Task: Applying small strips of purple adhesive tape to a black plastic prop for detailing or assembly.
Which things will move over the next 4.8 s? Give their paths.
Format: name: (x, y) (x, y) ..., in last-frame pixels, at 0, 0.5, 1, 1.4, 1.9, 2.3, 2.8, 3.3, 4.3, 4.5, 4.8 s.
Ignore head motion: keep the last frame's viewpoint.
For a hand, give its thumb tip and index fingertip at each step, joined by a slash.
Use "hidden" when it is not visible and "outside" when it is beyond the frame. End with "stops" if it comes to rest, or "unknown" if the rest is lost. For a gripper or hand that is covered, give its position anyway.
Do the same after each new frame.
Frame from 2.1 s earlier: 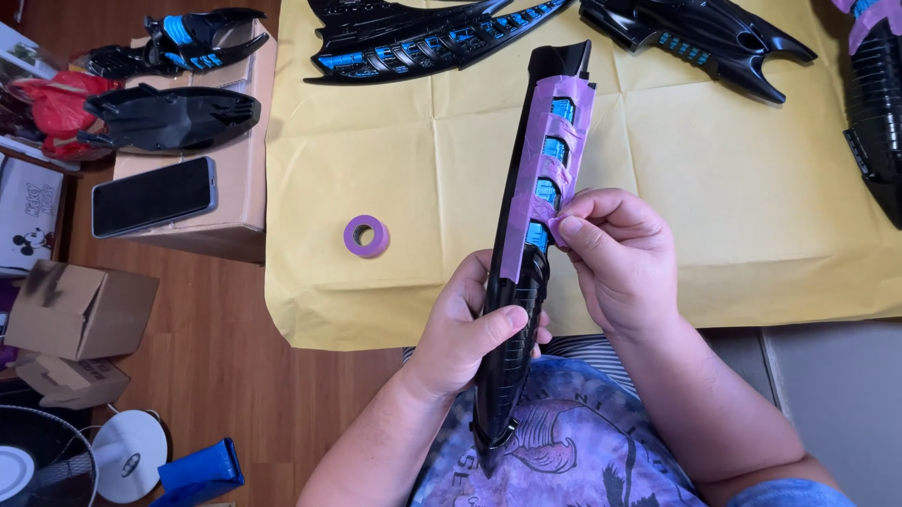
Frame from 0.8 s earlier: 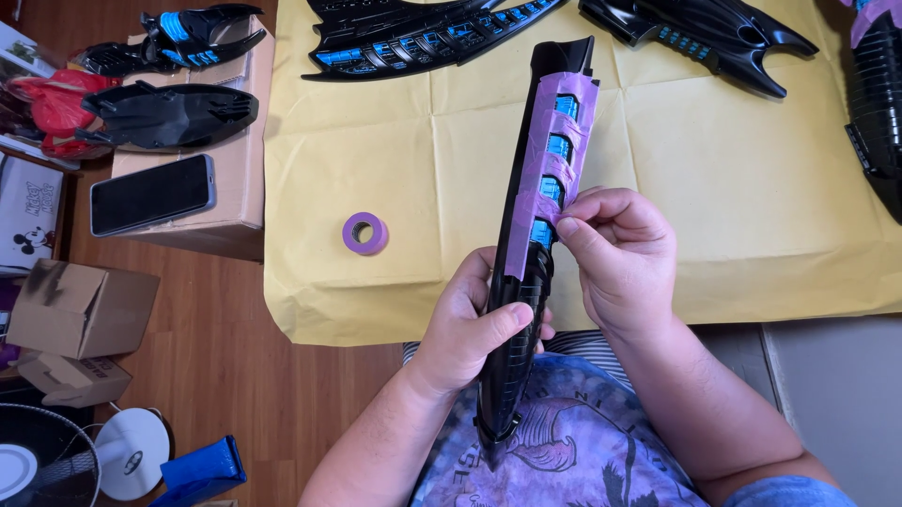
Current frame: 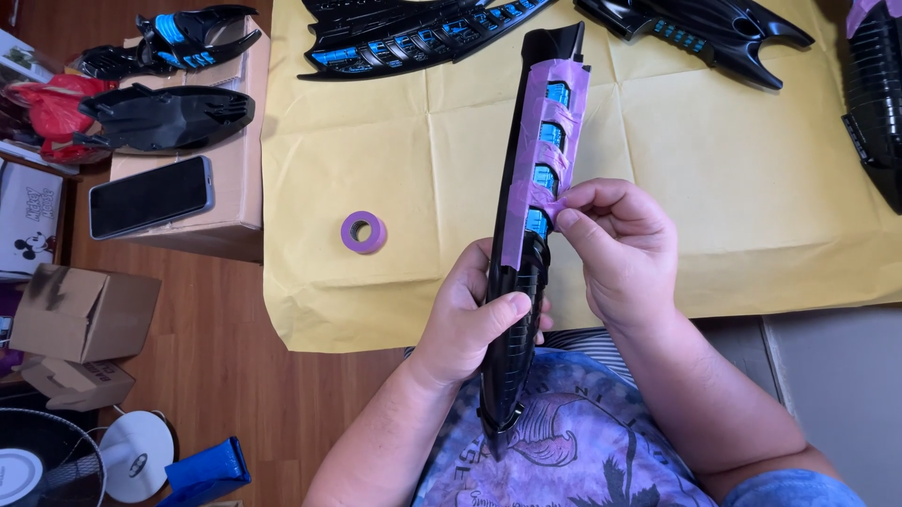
long black plastic prop shell with purple tape: (527, 237) (526, 238) (528, 239) (525, 237) (536, 238) (538, 238) (543, 246) (540, 251) (544, 253) stops
left hand: (526, 302)/(517, 264) (524, 315)/(521, 270) (515, 352)/(518, 278) (519, 354)/(515, 277) (528, 344)/(517, 277) (531, 346)/(513, 281) (534, 342)/(517, 278) (535, 350)/(516, 279) (537, 344)/(517, 277) stops
right hand: (560, 210)/(573, 195) (555, 222)/(590, 172) (544, 272)/(567, 203) (541, 264)/(564, 204) (549, 257)/(551, 259) (561, 266)/(577, 248) (580, 253)/(579, 254) (572, 265)/(584, 259) (578, 275)/(583, 264) (588, 283)/(591, 269) (584, 283)/(592, 270)

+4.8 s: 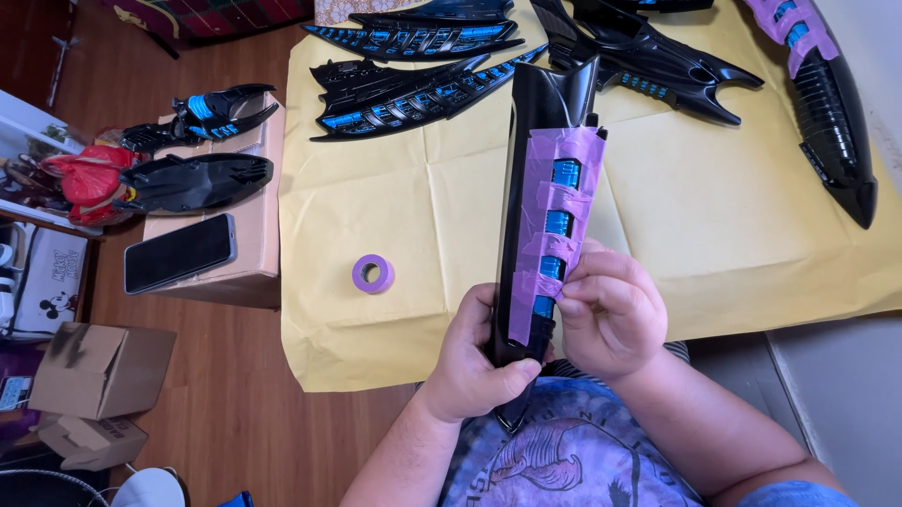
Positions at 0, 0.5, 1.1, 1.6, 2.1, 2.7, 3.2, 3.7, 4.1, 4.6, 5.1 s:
long black plastic prop shell with purple tape: (536, 277) (528, 269) (523, 280) (524, 278) (530, 263) (515, 246) (475, 216) (481, 208) (482, 210) (474, 207) (474, 207)
roll of purple tape: (372, 273) (372, 273) (372, 273) (372, 273) (372, 273) (372, 273) (372, 273) (372, 271) (372, 273) (437, 302) (472, 305)
left hand: (537, 363)/(518, 303) (534, 347)/(504, 289) (533, 357)/(499, 300) (533, 363)/(506, 302) (530, 348)/(519, 295) (529, 303)/(515, 272) (498, 282)/(477, 230) (380, 283)/(366, 268) (380, 285)/(366, 283) (447, 323)/(424, 313) (486, 321)/(465, 317)
right hand: (567, 302)/(574, 291) (549, 280)/(573, 272) (547, 304)/(566, 298) (550, 288)/(560, 290) (550, 260)/(569, 228) (547, 249)/(545, 197) (533, 325)/(529, 245) (585, 219)/(536, 177) (559, 211)/(531, 161) (467, 319)/(457, 290) (494, 314)/(491, 299)

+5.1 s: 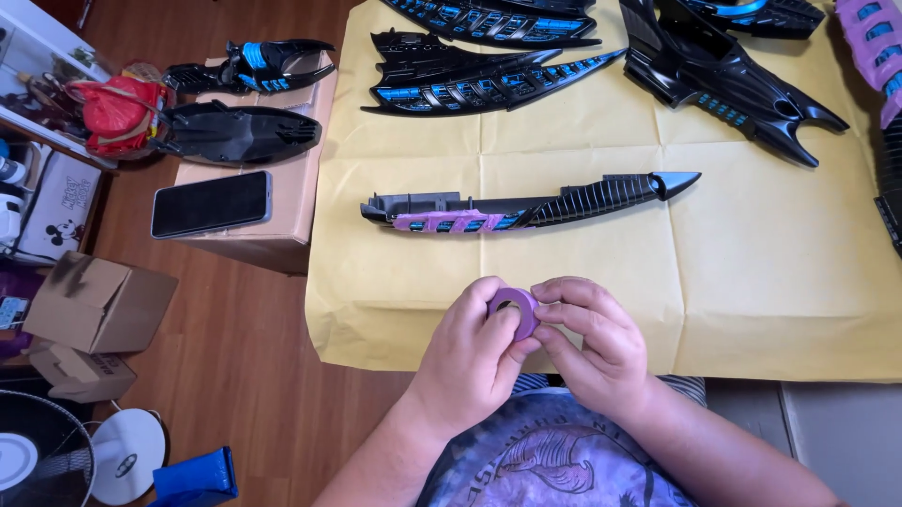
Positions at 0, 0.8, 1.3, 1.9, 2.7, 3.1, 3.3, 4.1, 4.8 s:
roll of purple tape: (513, 313) (541, 313) (551, 320) (557, 316) (559, 316) (529, 305) (506, 285) (514, 316) (396, 167)
short strip of purple tape: hidden hidden hidden hidden hidden (571, 312) (569, 299) (546, 316) (602, 312)
left hand: (533, 334)/(509, 326) (566, 336)/(539, 326) (573, 346)/(546, 337) (580, 347)/(554, 334) (582, 344)/(546, 337) (550, 312)/(517, 325) (533, 292)/(499, 310) (539, 330)/(502, 335) (407, 181)/(383, 166)
right hand: (540, 328)/(541, 312) (568, 331)/(572, 304) (582, 320)/(580, 316) (577, 310)/(577, 308) (582, 308)/(576, 309) (603, 307)/(599, 320) (607, 297)/(602, 310) (539, 321)/(544, 313) (606, 316)/(598, 297)

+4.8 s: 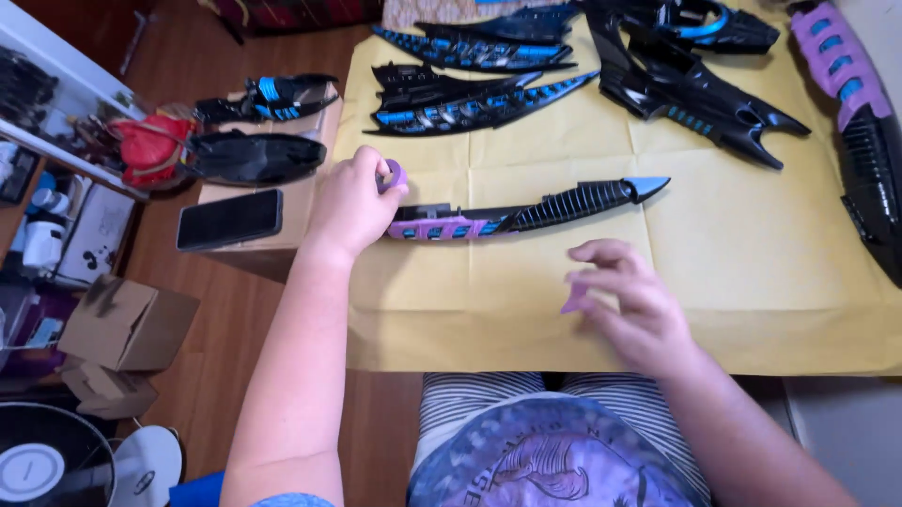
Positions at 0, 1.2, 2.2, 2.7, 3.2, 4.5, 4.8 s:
long black plastic prop shell with purple tape: (514, 218) (529, 208) (498, 222) (542, 303) (537, 303) (530, 305) (530, 305)
short strip of purple tape: (575, 297) (598, 165) (649, 250) (593, 327) (583, 344) (600, 357) (599, 360)
left hand: (399, 188)/(377, 175) (386, 245)/(303, 152) (475, 209)/(480, 198) (539, 288)/(542, 273) (533, 300)/(536, 268) (525, 348)/(510, 282) (527, 356)/(508, 285)
right hand: (579, 301)/(569, 283) (575, 218)/(595, 181) (657, 243)/(650, 226) (582, 308)/(579, 297) (577, 333)/(574, 328) (562, 351)/(594, 322) (560, 353)/(594, 326)

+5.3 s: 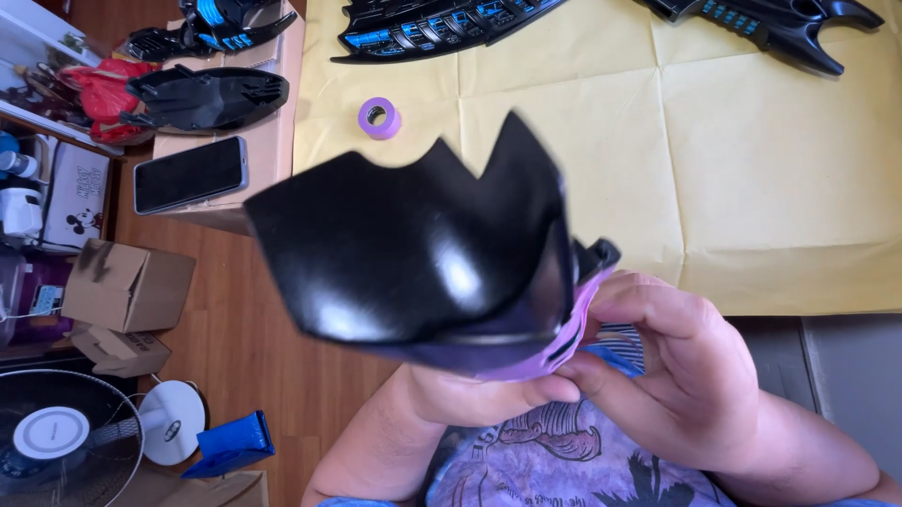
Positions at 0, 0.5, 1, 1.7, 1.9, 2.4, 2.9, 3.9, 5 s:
long black plastic prop shell with purple tape: (493, 303) (449, 405) (432, 407) (462, 400) (460, 398) (455, 390) (472, 389) (483, 401) (451, 350)
short strip of purple tape: (616, 346) (611, 359) (594, 354) (590, 375) (587, 371) (582, 352) (582, 358) (563, 345) (546, 336)
left hand: (570, 392)/(590, 327) (563, 422)/(484, 364) (540, 405)/(452, 360) (525, 388)/(428, 407) (520, 378)/(426, 394) (520, 367)/(426, 370) (500, 382)/(433, 391) (436, 414)/(440, 422) (517, 368)/(447, 330)
right hand: (565, 364)/(586, 322) (574, 394)/(581, 340) (560, 352)/(584, 301) (560, 371)/(547, 363) (556, 356)/(550, 358) (549, 338)/(551, 336) (546, 346)/(551, 343) (553, 340)/(568, 346) (562, 318)/(540, 323)

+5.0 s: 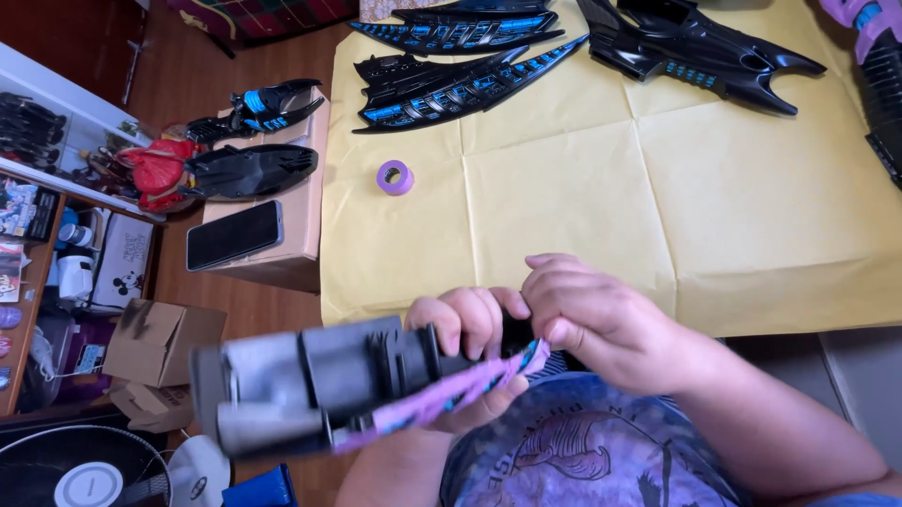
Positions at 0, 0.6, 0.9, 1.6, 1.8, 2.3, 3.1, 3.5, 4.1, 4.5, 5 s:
long black plastic prop shell with purple tape: (458, 366) (467, 252) (477, 239) (488, 232) (493, 220) (514, 194) (504, 177) (576, 159) (535, 175) stops
roll of purple tape: (395, 177) (395, 177) (395, 177) (395, 177) (395, 177) (395, 177) (395, 177) (389, 180) (426, 230) (485, 243) (521, 266)
short strip of purple tape: (540, 352) (518, 270) (524, 263) (524, 256) (530, 244) (543, 219) (530, 183) (576, 151) hidden hidden hidden
left hand: (512, 376)/(453, 347) (501, 278)/(461, 242) (496, 269)/(468, 230) (500, 259)/(480, 212) (542, 254)/(490, 170) (513, 199)/(505, 154) (496, 190)/(483, 157) (392, 204)/(390, 184) (437, 248)/(429, 242) (498, 261)/(491, 258) (535, 281)/(516, 277)
right hand: (549, 333)/(536, 343) (515, 277)/(526, 277) (518, 274)/(530, 271) (549, 245)/(535, 270) (545, 237)/(537, 259) (568, 234)/(566, 243) (554, 231)/(552, 163) (613, 189)/(588, 133) (577, 177)/(549, 155) (551, 241)/(544, 216) (551, 271)/(548, 268)

